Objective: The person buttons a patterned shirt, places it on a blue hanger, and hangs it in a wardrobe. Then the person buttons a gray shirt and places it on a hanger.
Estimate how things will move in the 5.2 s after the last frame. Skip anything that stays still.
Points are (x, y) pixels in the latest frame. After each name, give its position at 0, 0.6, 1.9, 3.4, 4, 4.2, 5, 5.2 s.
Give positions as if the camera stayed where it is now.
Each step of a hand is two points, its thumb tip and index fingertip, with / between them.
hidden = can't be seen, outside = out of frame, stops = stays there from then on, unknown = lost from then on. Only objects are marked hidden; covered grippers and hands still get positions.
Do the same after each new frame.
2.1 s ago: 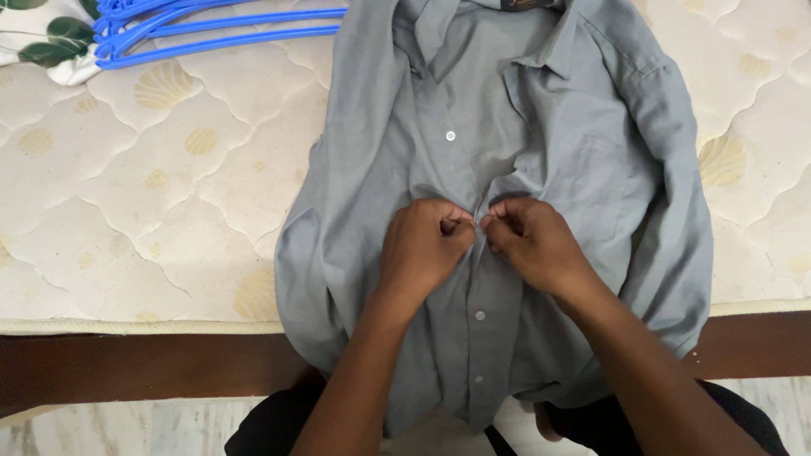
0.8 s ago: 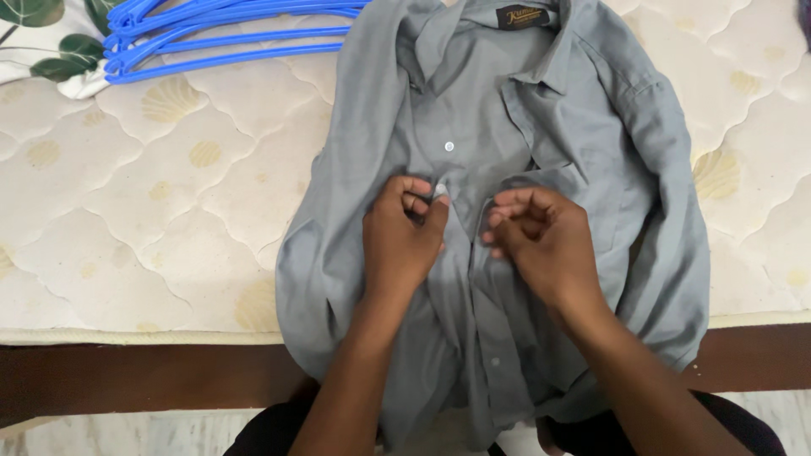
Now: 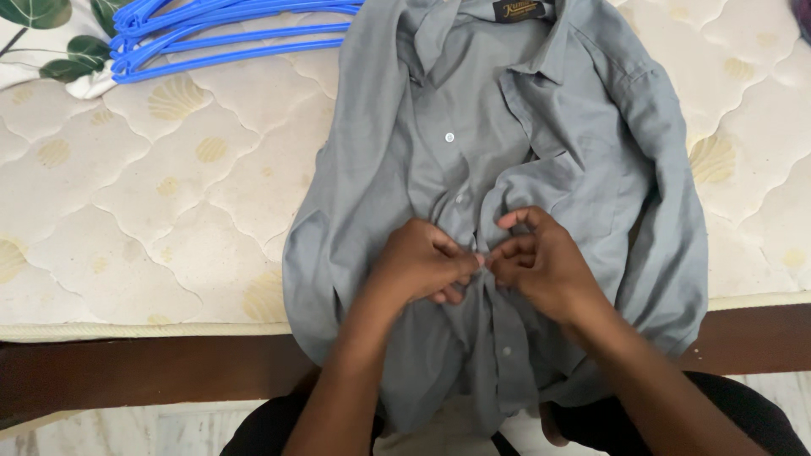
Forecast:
left hand: (481, 259)/(466, 270) (476, 276)/(473, 274) (476, 272)/(475, 276) (439, 197)/(439, 201) (500, 250)/(471, 273) (497, 279)/(472, 286) (480, 285)/(476, 289) (482, 284)/(480, 279)
right hand: (496, 270)/(500, 226) (500, 276)/(502, 234) (496, 271)/(513, 230) (474, 272)/(506, 285) (495, 285)/(492, 265) (500, 286)/(500, 267) (501, 278)/(514, 246) (505, 276)/(519, 241)

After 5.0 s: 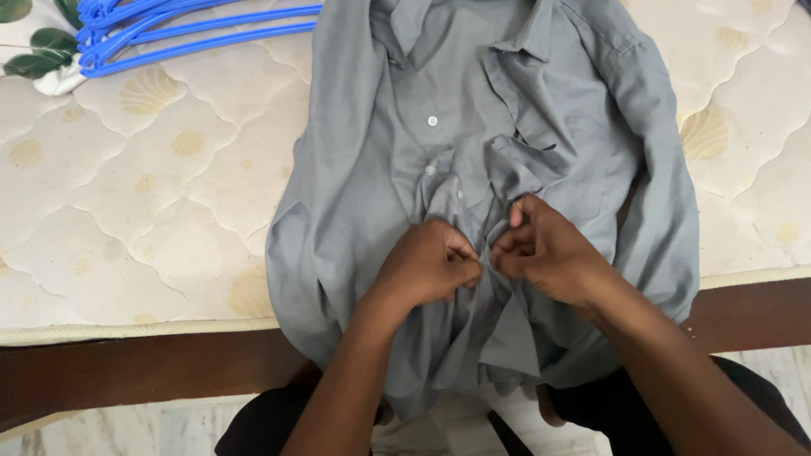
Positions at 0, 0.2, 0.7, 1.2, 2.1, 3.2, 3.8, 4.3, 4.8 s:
gray button-up shirt: (483, 196) (483, 196) (484, 194) (484, 192) (488, 185) (488, 131) (496, 103) (502, 96) (504, 105)
left hand: (476, 271)/(473, 274) (479, 270)/(478, 264) (475, 270)/(478, 266) (473, 282)/(478, 279) (463, 182)/(407, 148) (270, 145)/(254, 114) outside outside outside
right hand: (499, 262)/(512, 229) (502, 260)/(517, 224) (500, 257)/(519, 224) (509, 261)/(521, 234) (538, 158)/(561, 138) (573, 125)/(567, 105) (502, 156)/(487, 140) (505, 156)/(490, 145) (552, 122)/(545, 109)

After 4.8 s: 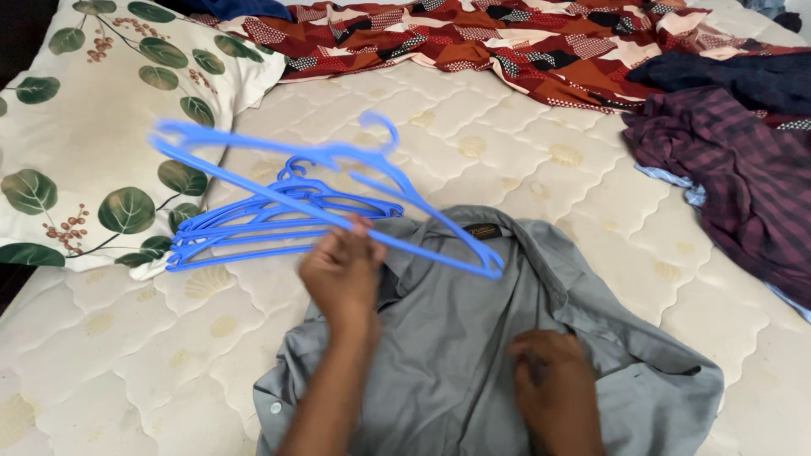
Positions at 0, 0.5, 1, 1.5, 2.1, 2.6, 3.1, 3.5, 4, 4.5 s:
gray button-up shirt: (482, 342) (489, 354) (489, 362) (484, 363) (467, 360) (464, 364) (477, 359) (466, 371) (474, 363) (495, 347)
blue plastic hanger: (332, 184) (416, 258) (434, 263) (438, 264) (441, 263) (452, 261) (487, 238) (473, 252) (471, 256) (511, 180)
left hand: (358, 223)/(364, 221) (450, 287)/(450, 289) (466, 289)/(464, 289) (467, 294)/(455, 291) (354, 247)/(350, 244) (397, 281)/(383, 287) (440, 261)/(432, 260) (400, 264)/(401, 257) (394, 278)/(392, 269) (332, 218)/(327, 205)
right hand: (523, 361)/(515, 350) (552, 361)/(550, 336) (535, 279)/(541, 253) (499, 302)/(507, 266) (502, 291)/(503, 274) (505, 290)/(509, 278) (528, 280)/(531, 271) (535, 272)/(541, 252) (535, 297)/(529, 268) (621, 209)/(615, 157)

